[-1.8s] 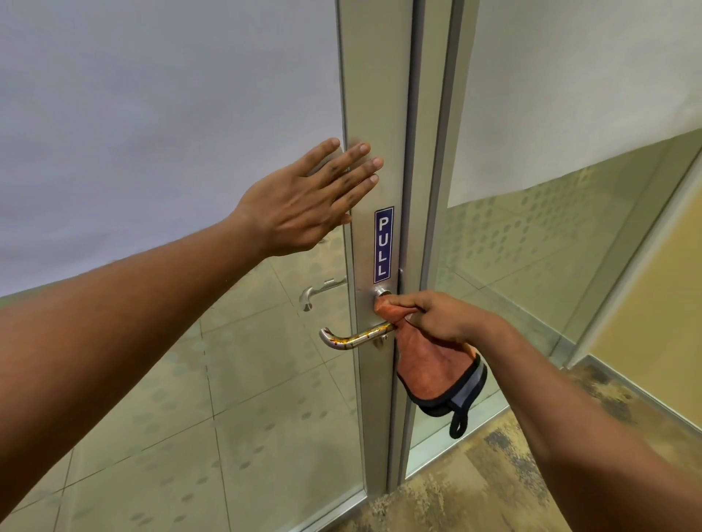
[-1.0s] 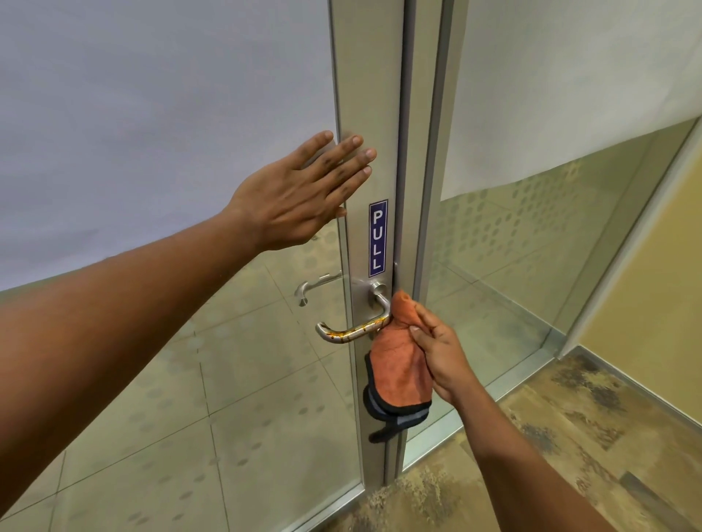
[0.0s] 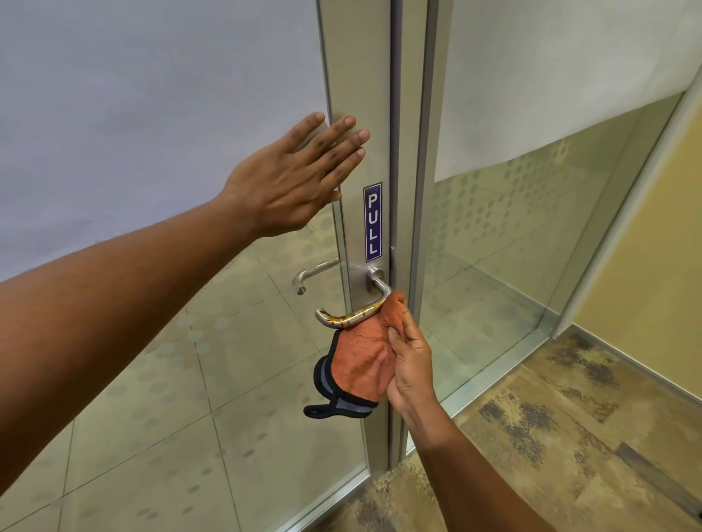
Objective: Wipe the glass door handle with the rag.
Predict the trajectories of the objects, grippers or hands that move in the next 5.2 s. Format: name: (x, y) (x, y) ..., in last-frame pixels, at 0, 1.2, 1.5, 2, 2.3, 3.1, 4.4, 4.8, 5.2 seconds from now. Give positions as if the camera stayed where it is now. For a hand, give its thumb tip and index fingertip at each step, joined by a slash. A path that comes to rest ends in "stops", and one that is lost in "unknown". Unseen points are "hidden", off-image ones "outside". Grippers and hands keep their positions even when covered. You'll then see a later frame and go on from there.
orange rag with black trim: (361, 360) (342, 392) (422, 318) (390, 318) (383, 321) (379, 303) (385, 313) (415, 330) (397, 339)
right hand: (385, 329)/(391, 304) (358, 355)/(359, 324) (431, 278)/(425, 239) (372, 296)/(365, 267) (367, 298)/(356, 272) (356, 273)/(340, 249) (395, 306)/(363, 309) (381, 293)/(369, 286) (386, 309)/(373, 287)

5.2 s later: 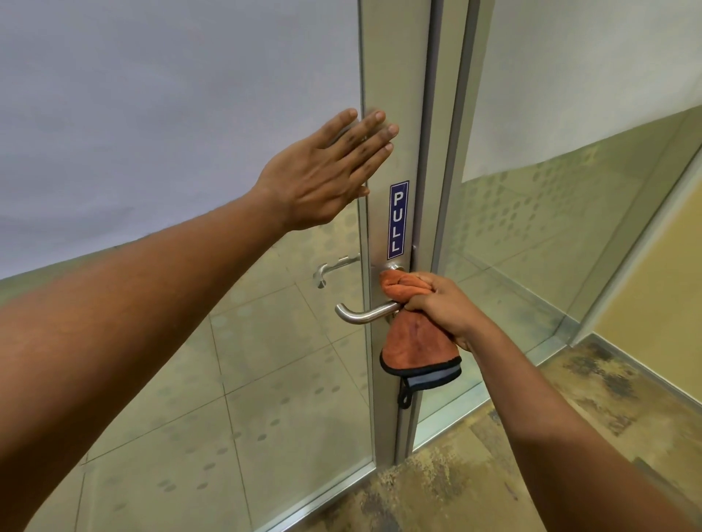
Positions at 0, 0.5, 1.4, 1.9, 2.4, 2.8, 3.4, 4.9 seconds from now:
orange rag with black trim: (415, 338) (409, 344) (350, 370) (333, 370) (326, 332) (370, 404) (336, 365) (348, 310)
right hand: (406, 307)/(394, 285) (393, 293)/(393, 296) (355, 319)/(357, 321) (343, 321)/(341, 317) (344, 354)/(330, 307) (369, 365)/(365, 333) (344, 336)/(347, 314) (365, 313)/(333, 299)

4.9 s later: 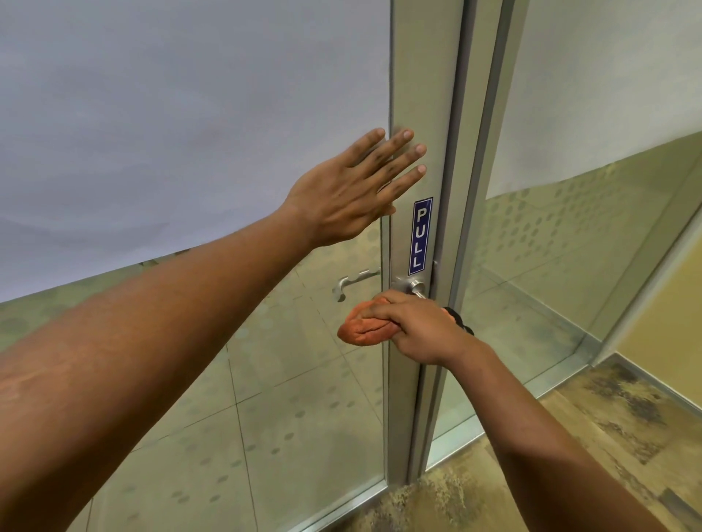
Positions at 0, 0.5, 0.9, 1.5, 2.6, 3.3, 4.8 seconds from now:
orange rag with black trim: (369, 326) (343, 352) (387, 337) (455, 344) (462, 340) (431, 370) (414, 325)
right hand: (386, 329)/(354, 314) (354, 352)/(325, 341) (404, 339)/(364, 317) (423, 303)/(403, 292) (428, 307)/(414, 294) (411, 327)/(410, 328) (408, 358)/(432, 285)

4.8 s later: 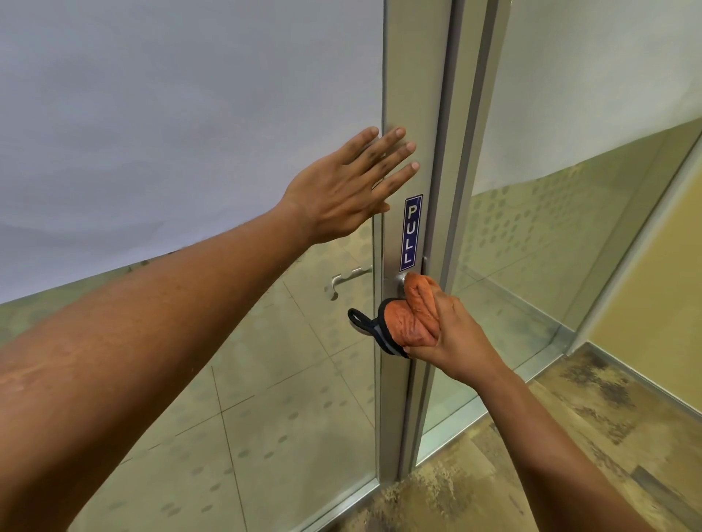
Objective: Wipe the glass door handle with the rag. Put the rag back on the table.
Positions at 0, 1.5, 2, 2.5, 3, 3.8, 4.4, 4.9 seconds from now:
orange rag with black trim: (408, 319) (344, 350) (414, 344) (457, 318) (473, 308) (559, 363) outside outside
left hand: (393, 204)/(419, 154) (392, 204)/(418, 156) (393, 208)/(419, 154) (393, 209)/(417, 154) (442, 254)/(438, 197) (534, 327)/(535, 335) outside unknown
right hand: (403, 351)/(424, 280) (366, 368)/(340, 339) (422, 374)/(416, 323) (438, 335)/(477, 285) (486, 282)/(487, 273) (582, 342)/(604, 306) outside outside

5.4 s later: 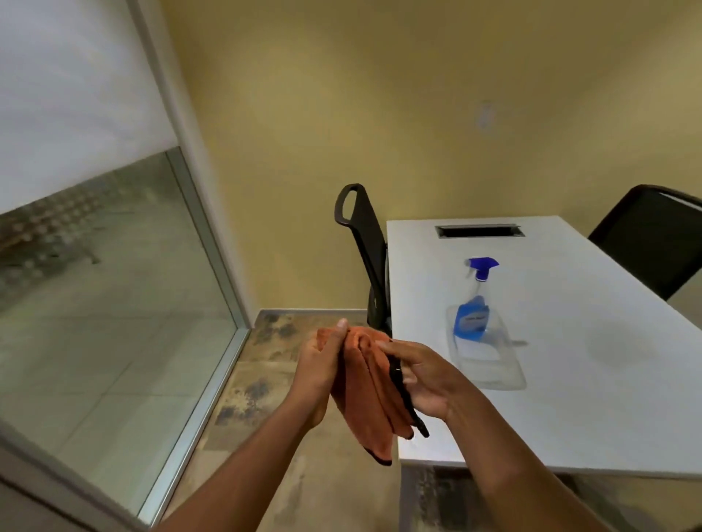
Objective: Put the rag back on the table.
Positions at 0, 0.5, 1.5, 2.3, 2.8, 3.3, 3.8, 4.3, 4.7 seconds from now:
orange rag with black trim: (367, 386) (466, 349) (464, 285) (472, 278) (481, 276) (477, 272) (474, 276) (468, 284) (472, 278)
left hand: (348, 320)/(365, 339) (450, 287)/(434, 304) (457, 265)/(462, 266) (468, 255)/(470, 249) (462, 245)/(469, 245) (471, 251)/(457, 253) (479, 286)/(458, 255) (459, 291)/(451, 271) (466, 271)/(455, 267)
right hand: (374, 344)/(361, 350) (475, 309)/(463, 312) (477, 257)/(480, 261) (476, 255)/(471, 254) (480, 256)/(478, 248) (484, 244)/(477, 246) (480, 261)/(487, 252) (471, 274)/(467, 263) (477, 284)/(474, 271)

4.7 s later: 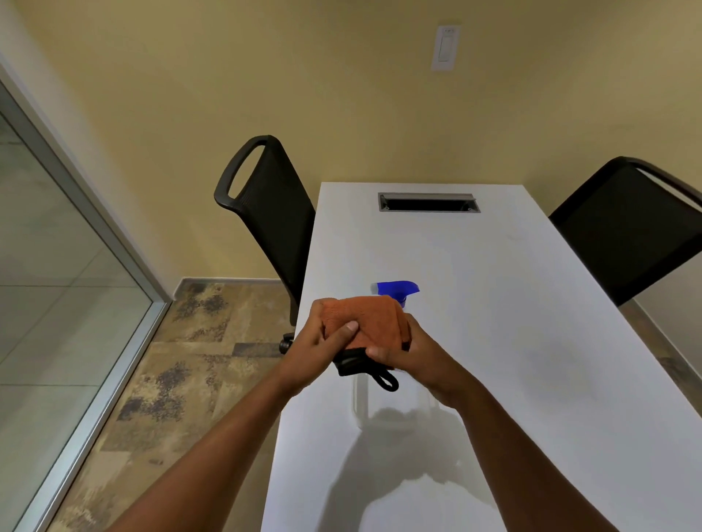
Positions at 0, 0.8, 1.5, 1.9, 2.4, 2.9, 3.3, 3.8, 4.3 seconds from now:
orange rag with black trim: (366, 331) (381, 372) (395, 367) (388, 376) (397, 376) (387, 376) (387, 393) stops
left hand: (356, 323)/(347, 307) (377, 352)/(377, 350) (412, 396)/(409, 359) (373, 349)/(352, 342) (383, 350)/(378, 349) (377, 354)/(368, 352) (391, 372)/(375, 353) (405, 412)/(396, 366) (398, 408)/(389, 365)
right hand: (367, 349)/(375, 314) (393, 354)/(405, 323) (396, 350)/(395, 362) (403, 360)/(397, 361) (406, 350)/(401, 365) (393, 351)/(393, 356) (389, 365)/(395, 364) (387, 413)/(388, 373) (394, 418)/(386, 373)

